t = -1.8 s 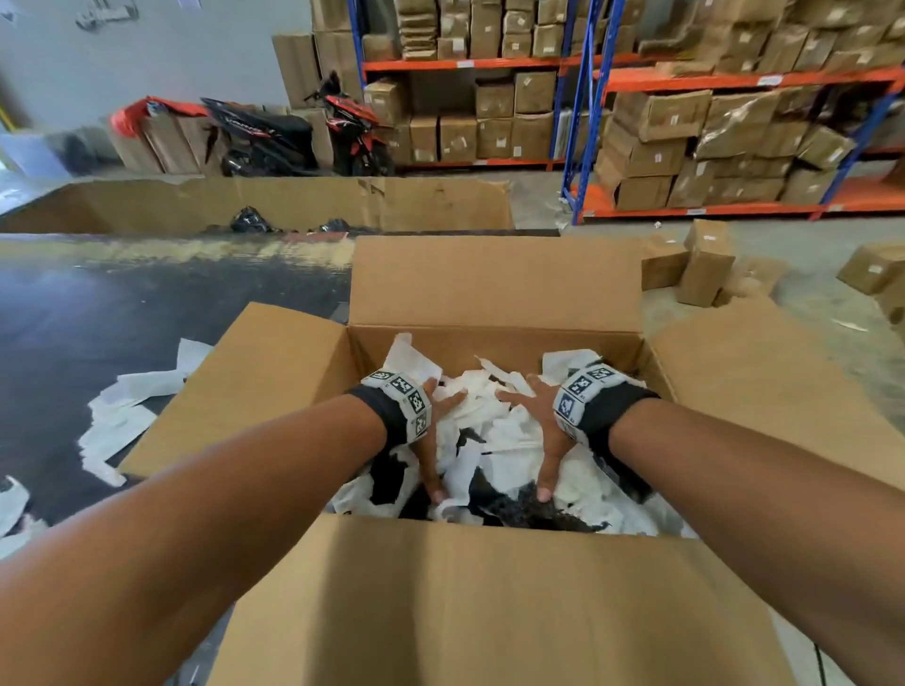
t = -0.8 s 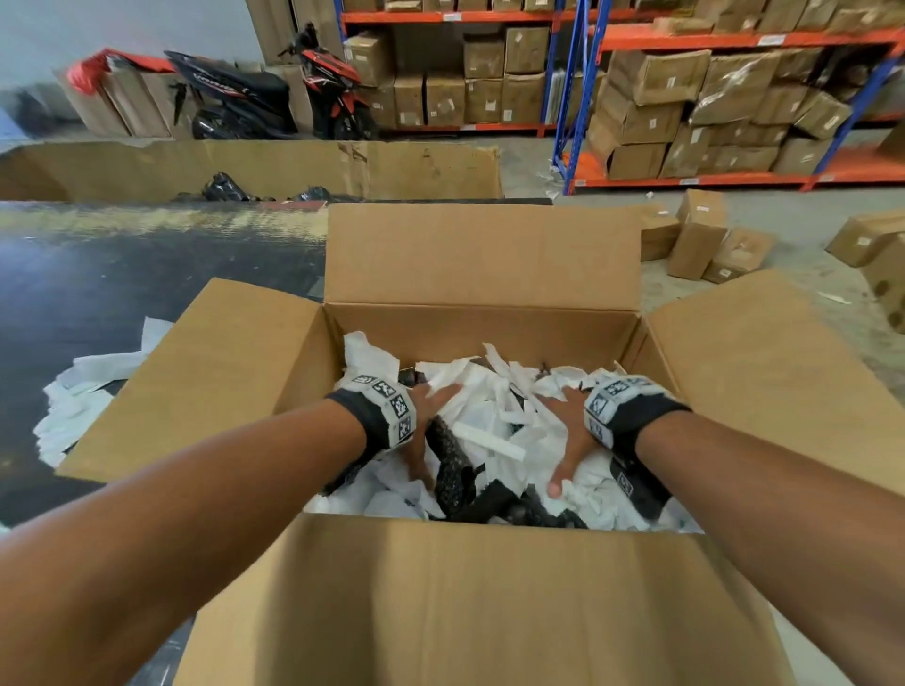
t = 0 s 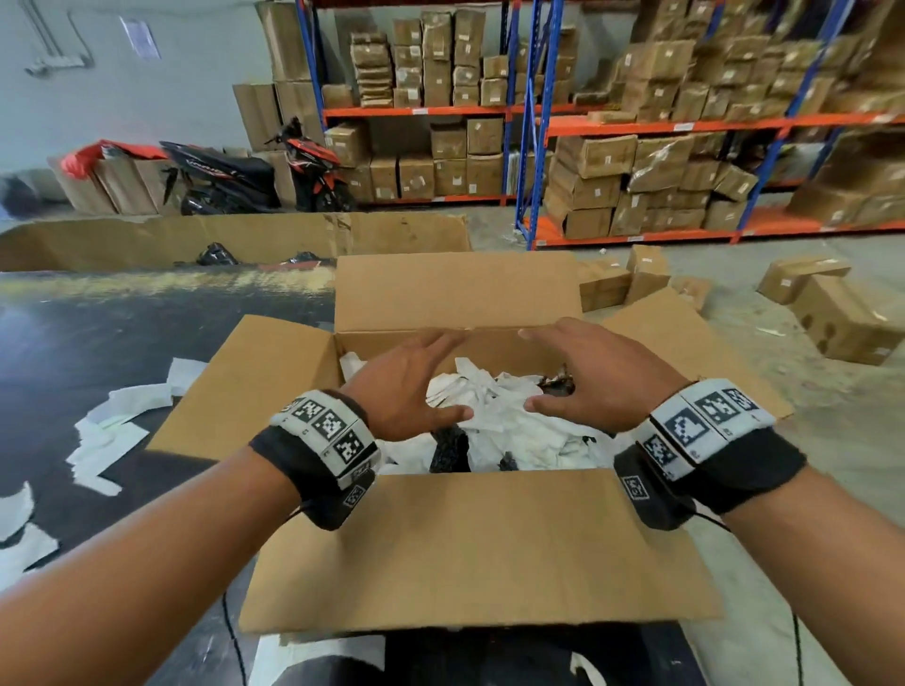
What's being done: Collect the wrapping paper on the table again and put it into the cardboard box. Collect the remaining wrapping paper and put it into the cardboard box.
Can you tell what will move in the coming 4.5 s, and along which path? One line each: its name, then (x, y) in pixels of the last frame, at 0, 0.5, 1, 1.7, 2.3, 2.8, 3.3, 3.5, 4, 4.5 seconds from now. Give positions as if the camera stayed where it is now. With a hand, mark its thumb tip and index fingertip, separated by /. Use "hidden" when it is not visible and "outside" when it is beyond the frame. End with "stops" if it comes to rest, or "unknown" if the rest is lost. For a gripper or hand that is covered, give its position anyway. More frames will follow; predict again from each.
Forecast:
bunch of wrapping paper scraps: (116, 424) (116, 424) (116, 424) (108, 455) (136, 442) (177, 455) (173, 461) (158, 468) (95, 469) (79, 481)
left hand: (472, 407)/(469, 327) (167, 555)/(170, 457) (16, 679)/(1, 589) (69, 536)/(66, 486) (113, 487)/(125, 436) (133, 435)/(148, 387) (172, 431)/(201, 398) (157, 425)/(178, 420) (77, 458)/(111, 428) (13, 523)/(89, 429)
right hand: (522, 402)/(521, 330) (147, 582)/(171, 493) outside/(94, 571) (65, 528)/(103, 490) (123, 484)/(149, 462) (215, 407)/(258, 376) (154, 431)/(197, 389) (161, 437)/(170, 413) (95, 457)/(103, 428) (60, 588)/(114, 461)

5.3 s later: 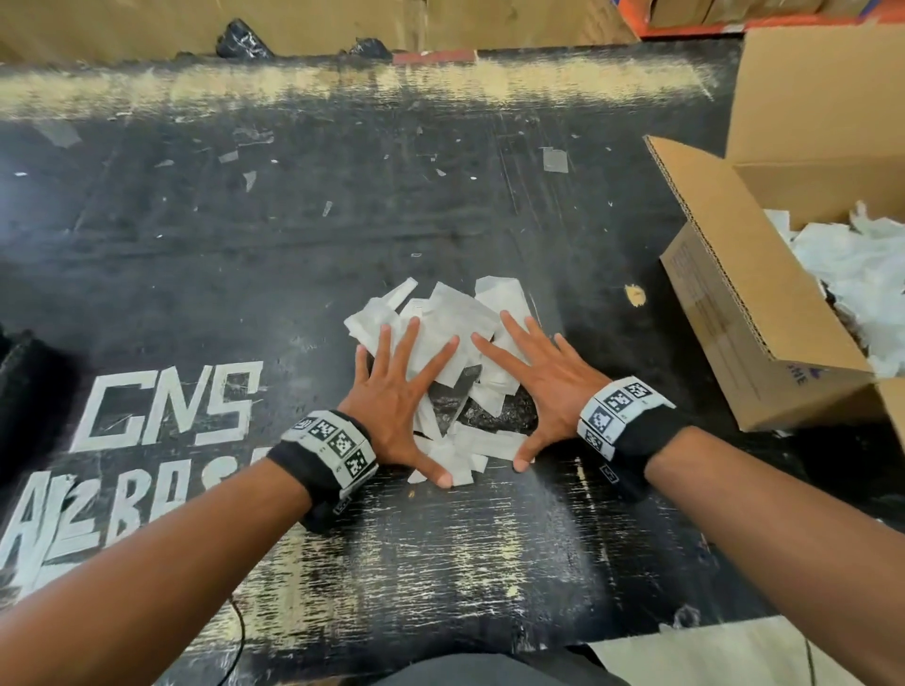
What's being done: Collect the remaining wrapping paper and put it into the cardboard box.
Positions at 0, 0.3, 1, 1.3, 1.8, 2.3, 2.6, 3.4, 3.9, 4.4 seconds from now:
bunch of wrapping paper scraps: (455, 371) (456, 370) (454, 355) (450, 354) (453, 341) (453, 340) (452, 341) (454, 352) (457, 346) (456, 336)
left hand: (455, 484)/(449, 340) (448, 466)/(447, 324) (451, 436)/(446, 333) (448, 430)/(442, 325) (454, 389)/(445, 324) (448, 380)/(450, 332) (447, 387)/(452, 330) (434, 418)/(453, 332) (455, 418)/(451, 339) (440, 375)/(461, 344)
right hand: (516, 474)/(480, 335) (508, 464)/(461, 326) (495, 442)/(455, 310) (486, 435)/(451, 325) (467, 405)/(459, 314) (458, 399)/(453, 316) (460, 398)/(454, 316) (440, 407)/(438, 327) (455, 408)/(468, 313) (488, 380)/(462, 337)

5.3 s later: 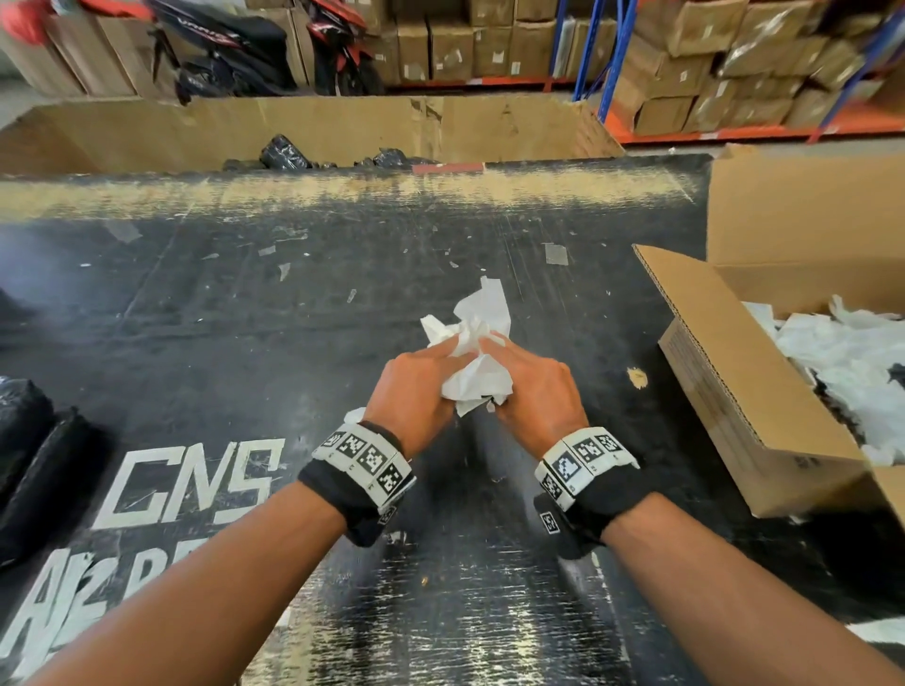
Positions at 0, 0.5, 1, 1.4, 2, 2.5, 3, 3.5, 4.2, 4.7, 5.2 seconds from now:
heap of white and black wrapping paper: (841, 361) (841, 361) (841, 361) (841, 361) (841, 361) (841, 361) (841, 361) (824, 393) (854, 394) (893, 386) (886, 375)
bunch of wrapping paper scraps: (474, 351) (498, 425) (628, 610) outside outside outside outside (894, 360) hidden hidden hidden
left hand: (466, 386)/(483, 369) (484, 468)/(508, 430) outside/(651, 629) outside outside outside outside unknown
right hand: (496, 398)/(478, 348) (520, 471)/(501, 424) (659, 661)/(635, 594) outside outside outside outside outside/(878, 318) outside outside outside

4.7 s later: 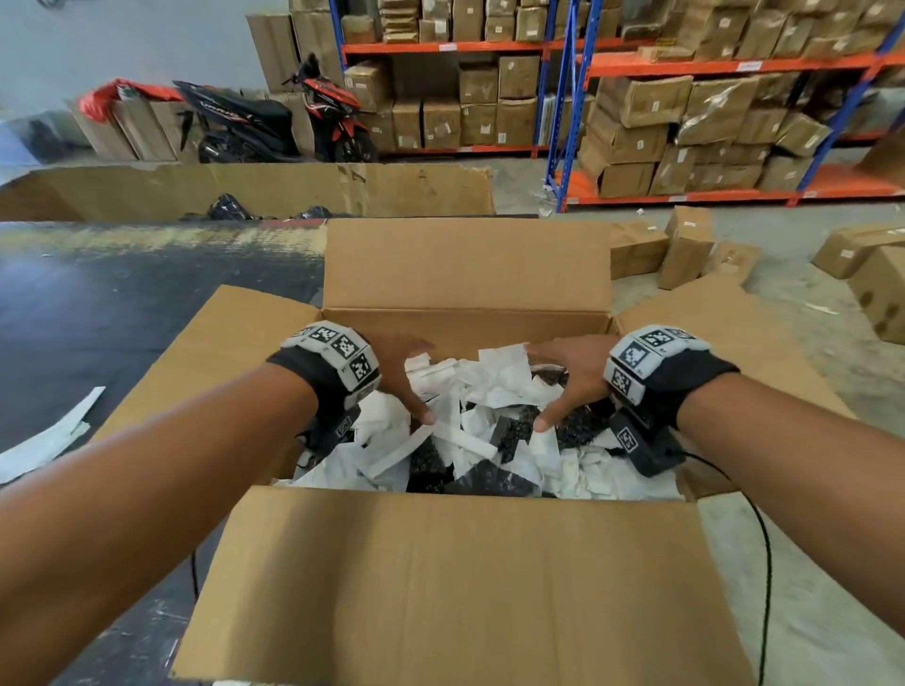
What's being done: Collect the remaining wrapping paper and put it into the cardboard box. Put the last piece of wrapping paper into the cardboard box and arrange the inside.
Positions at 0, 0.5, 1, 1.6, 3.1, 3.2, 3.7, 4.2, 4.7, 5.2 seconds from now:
heap of white and black wrapping paper: (478, 431) (460, 421) (460, 421) (460, 421) (460, 421) (460, 421) (460, 421) (460, 421) (460, 421) (464, 438)
white wrapping paper piece: (37, 451) (37, 451) (37, 451) (37, 451) outside outside (105, 480) (402, 379) hidden hidden
narrow white paper strip: (86, 403) (86, 403) (86, 403) (86, 403) outside outside (270, 463) (508, 374) hidden hidden
left hand: (431, 416)/(433, 343) (442, 464)/(452, 380) outside/(12, 467) outside outside outside (68, 472)/(95, 451) (352, 386)/(371, 388) (417, 408)/(429, 329) (405, 476)/(435, 378)
right hand: (534, 422)/(528, 343) (488, 473)/(493, 371) outside outside outside outside (258, 569)/(228, 521) (532, 393)/(520, 378) (502, 425)/(507, 347) (519, 467)/(491, 380)

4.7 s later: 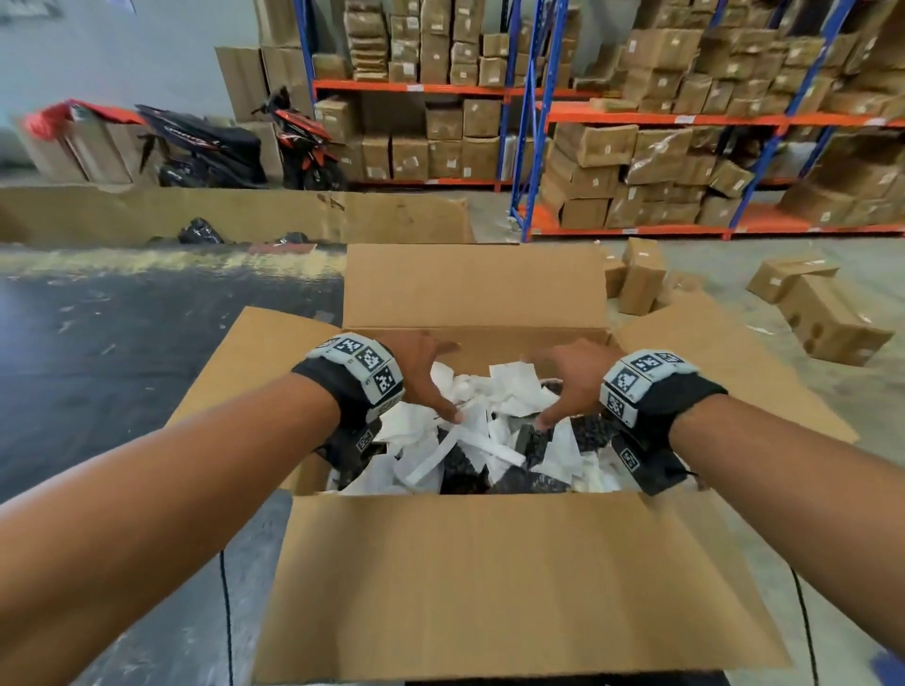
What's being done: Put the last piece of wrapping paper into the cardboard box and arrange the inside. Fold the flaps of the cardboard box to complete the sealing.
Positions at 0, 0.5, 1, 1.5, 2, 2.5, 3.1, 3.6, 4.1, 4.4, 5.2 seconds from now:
cardboard box: (481, 446) (481, 446) (481, 446) (481, 446) (481, 446) (489, 442) (500, 468) (495, 447) (495, 430) stops
left hand: (457, 416)/(457, 344) (436, 484)/(452, 393) (443, 427)/(458, 350) (434, 445)/(425, 373) (407, 434)/(389, 379) (269, 473)/(212, 429) (358, 453)/(318, 355) (274, 542)/(333, 474) (318, 447)/(309, 445) (377, 459)/(361, 395) (433, 458)/(428, 405)
right hand: (534, 428)/(528, 360) (538, 472)/(502, 393) (554, 429)/(521, 362) (559, 441)/(544, 377) (600, 413)/(603, 373) (725, 452)/(743, 405) (669, 458)/(664, 372) (726, 535)/(659, 460) (673, 458)/(680, 433) (636, 455)/(685, 388) (503, 291)/(508, 248)

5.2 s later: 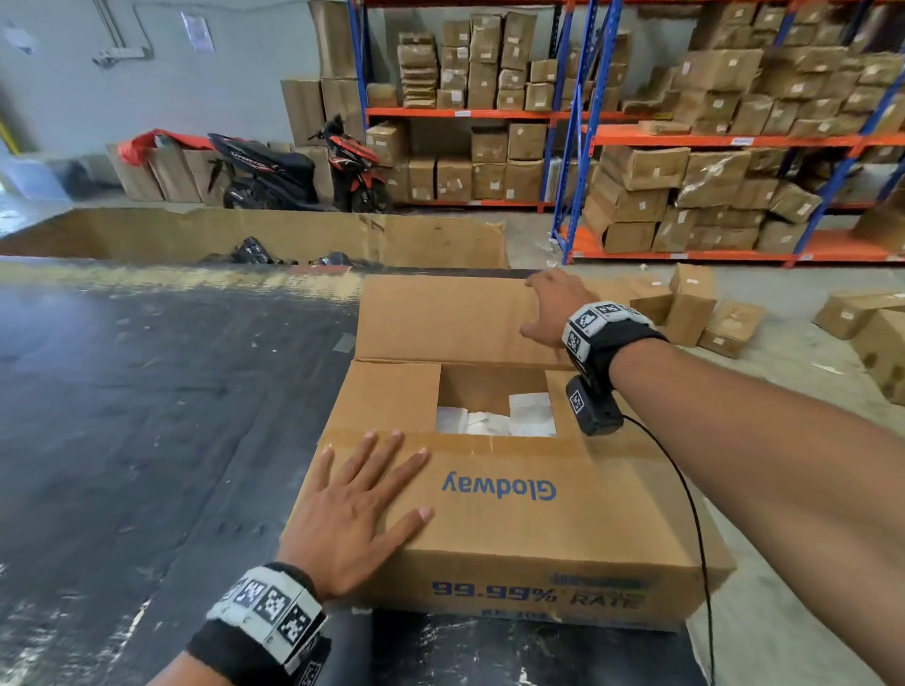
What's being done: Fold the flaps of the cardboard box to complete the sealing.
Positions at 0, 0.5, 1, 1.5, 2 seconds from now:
cardboard box: (502, 474) (502, 469) (503, 485) (476, 511) (433, 524)
left hand: (426, 509)/(427, 449) (423, 502)/(425, 443) (392, 466)/(373, 405) (347, 505)/(338, 439) (288, 515)/(289, 447)
right hand: (518, 328)/(527, 283) (532, 314)/(549, 285) (616, 471)/(630, 416) (609, 553)/(616, 463) (551, 536)/(587, 450)

